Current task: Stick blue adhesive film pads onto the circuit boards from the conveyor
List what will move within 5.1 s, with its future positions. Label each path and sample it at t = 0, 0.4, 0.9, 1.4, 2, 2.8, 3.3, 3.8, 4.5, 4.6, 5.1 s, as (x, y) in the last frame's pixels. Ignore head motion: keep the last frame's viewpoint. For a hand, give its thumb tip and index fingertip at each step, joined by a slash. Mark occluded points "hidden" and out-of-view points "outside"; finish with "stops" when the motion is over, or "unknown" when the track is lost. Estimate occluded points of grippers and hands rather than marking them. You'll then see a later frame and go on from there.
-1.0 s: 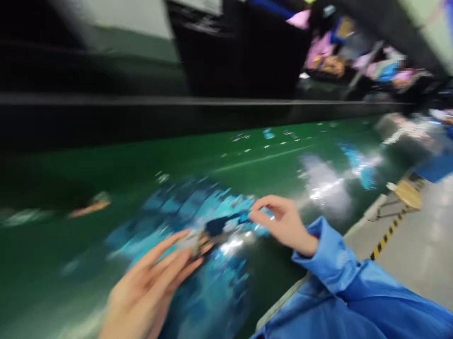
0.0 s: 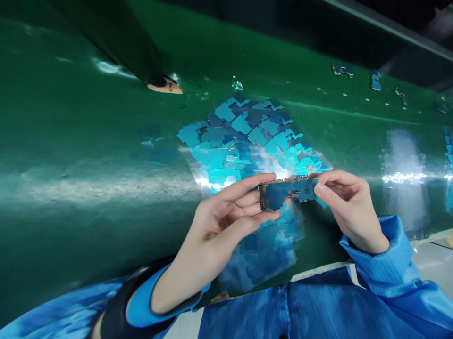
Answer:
small notched circuit board: (287, 192) (285, 194) (285, 194) (285, 195) (285, 195) (283, 195) (280, 194) (278, 196) (279, 194) (280, 195) (286, 187)
left hand: (270, 208)/(277, 176) (276, 213)/(278, 177) (279, 211)/(279, 178) (278, 212)/(276, 181) (278, 209)/(279, 178) (277, 207)/(279, 181) (277, 202)/(278, 184) (276, 202)/(275, 184) (281, 204)/(278, 185) (281, 203)/(278, 184) (265, 182)/(272, 185)
right hand: (313, 188)/(315, 186) (307, 192)/(312, 189) (309, 190)/(311, 189) (308, 189)/(311, 190) (308, 189)/(309, 189) (306, 192)/(309, 190) (304, 194)/(307, 191) (304, 192)/(307, 190) (294, 200)/(297, 188) (298, 198)/(298, 187) (302, 183)/(299, 182)

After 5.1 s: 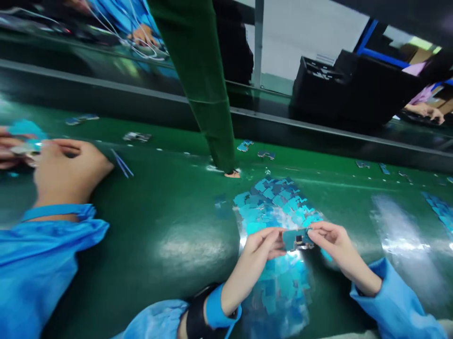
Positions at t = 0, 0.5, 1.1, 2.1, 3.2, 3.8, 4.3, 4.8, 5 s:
small notched circuit board: (298, 239) (341, 173) stops
small notched circuit board: (137, 137) (137, 137) (137, 137) (137, 137) (137, 137) (137, 137) (167, 153) (192, 167) (201, 172)
blue adhesive film pad: hidden hidden hidden hidden (306, 264) (304, 246) (307, 239) (310, 233) (317, 237)
left hand: (285, 228)/(288, 233) (268, 221)/(271, 223) (258, 216)/(258, 221) (294, 243)/(296, 257) (300, 284)/(292, 323) (251, 213)/(255, 211) unknown
right hand: (308, 231)/(307, 232) (308, 169)/(308, 163) (289, 265)/(279, 246) (297, 261)/(289, 250) (311, 276)/(304, 263) (321, 250)/(322, 252) unknown

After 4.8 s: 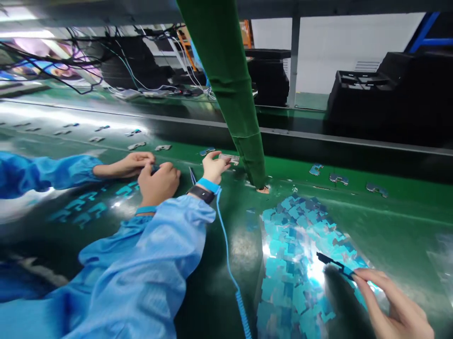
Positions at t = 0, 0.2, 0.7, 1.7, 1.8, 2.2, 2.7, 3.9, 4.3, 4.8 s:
small notched circuit board: (235, 185) (237, 189) (324, 260) (312, 255) stops
blue adhesive film pad: (335, 266) (343, 273) (336, 274) (319, 269) (319, 269) (318, 269) (317, 269) (317, 268) (316, 265) (314, 265)
right hand: (359, 285)/(359, 282) (369, 288)/(368, 289) (362, 278)/(365, 279) (337, 274)/(338, 272) (336, 274)/(338, 272) (336, 273)/(337, 272) (335, 271)/(337, 271) (335, 273)/(336, 270) (334, 273)/(335, 271) (331, 274)/(332, 272)

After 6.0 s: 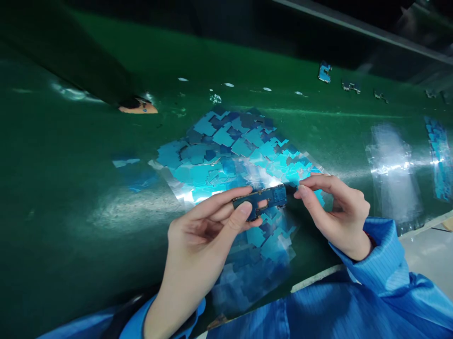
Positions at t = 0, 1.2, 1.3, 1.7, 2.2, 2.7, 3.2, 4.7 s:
small notched circuit board: (260, 202) (270, 189) (277, 181) (331, 78) stops
blue adhesive film pad: (260, 201) (261, 201) (269, 196) hidden hidden hidden hidden hidden
clear plastic backing sheet: hidden hidden hidden (249, 225) (249, 225) (249, 225) (245, 189) (365, 143)
left hand: (255, 203)/(252, 190) (258, 205)/(257, 189) (257, 206)/(256, 186) (131, 152)/(143, 140) (144, 164)/(151, 154) (182, 165)/(187, 160) (233, 179)/(233, 171) (410, 141)/(394, 138)
right hand: (302, 192)/(300, 193) (283, 206)/(285, 214) (287, 201)/(289, 208) (261, 64)/(263, 72) (273, 222)/(268, 176) (277, 212)/(264, 205) (263, 338)/(241, 295) outside

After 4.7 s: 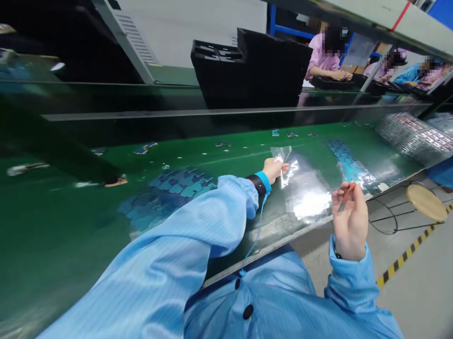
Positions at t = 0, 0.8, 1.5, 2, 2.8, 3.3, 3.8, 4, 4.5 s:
small notched circuit board: (26, 169) (26, 169) (26, 169) (63, 189) (116, 218) (224, 225) (229, 231) (229, 234) (231, 234)
blue adhesive film pad: hidden (167, 238) (164, 193) (204, 185) (204, 201) (171, 212) (168, 216) stops
clear plastic backing sheet: (285, 166) (283, 179) stops
left hand: (289, 157)/(287, 158) (171, 221)/(169, 239) (30, 190)/(7, 208) unknown
right hand: (357, 185)/(347, 191) (179, 250)/(161, 241) (182, 194)/(172, 194) (217, 188)/(209, 190) (218, 192)/(217, 191) (186, 205)/(184, 203) (185, 208)/(176, 205) stops

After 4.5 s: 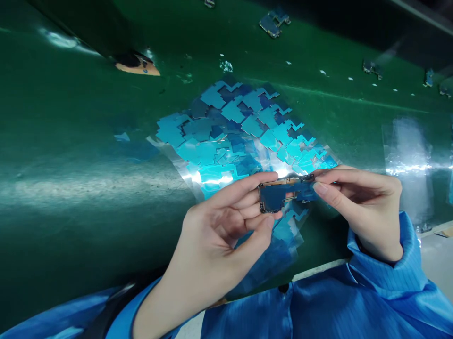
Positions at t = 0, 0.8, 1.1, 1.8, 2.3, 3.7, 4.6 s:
small notched circuit board: (286, 193) (286, 194) (285, 193) (284, 192) (283, 193) (273, 192) (269, 178)
blue adhesive film pad: (288, 193) (287, 193) (287, 193) (286, 191) (287, 191) (280, 190) (270, 183)
left hand: (279, 215)/(279, 177) (279, 215)/(282, 178) (280, 213)/(282, 177) (281, 209)/(280, 177) (278, 210)/(280, 177) (277, 195)/(270, 180) (272, 187)/(263, 169)

